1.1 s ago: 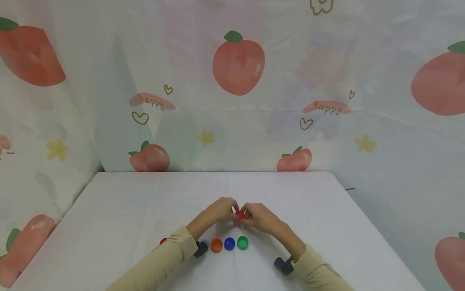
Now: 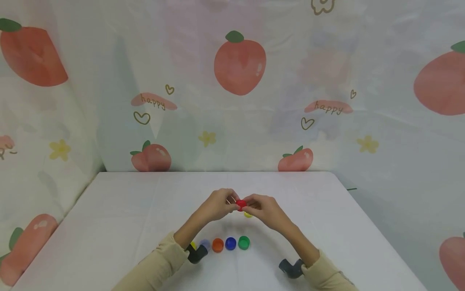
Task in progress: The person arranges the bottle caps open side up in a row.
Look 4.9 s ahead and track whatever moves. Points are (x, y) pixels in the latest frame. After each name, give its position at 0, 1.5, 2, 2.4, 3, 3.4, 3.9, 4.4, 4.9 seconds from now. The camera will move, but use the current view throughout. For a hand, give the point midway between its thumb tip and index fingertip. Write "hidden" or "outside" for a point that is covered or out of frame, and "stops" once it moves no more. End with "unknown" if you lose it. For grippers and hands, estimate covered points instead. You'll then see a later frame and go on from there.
red bottle cap: (241, 205) (257, 235) (257, 242) stops
left hand: (248, 205) (262, 235) (263, 241) (260, 237) (251, 214) (253, 212) (252, 214) (255, 210) (260, 212)
right hand: (250, 207) (264, 236) (264, 242) (264, 243) (263, 219) (258, 213) (257, 213) (258, 212) (262, 212)

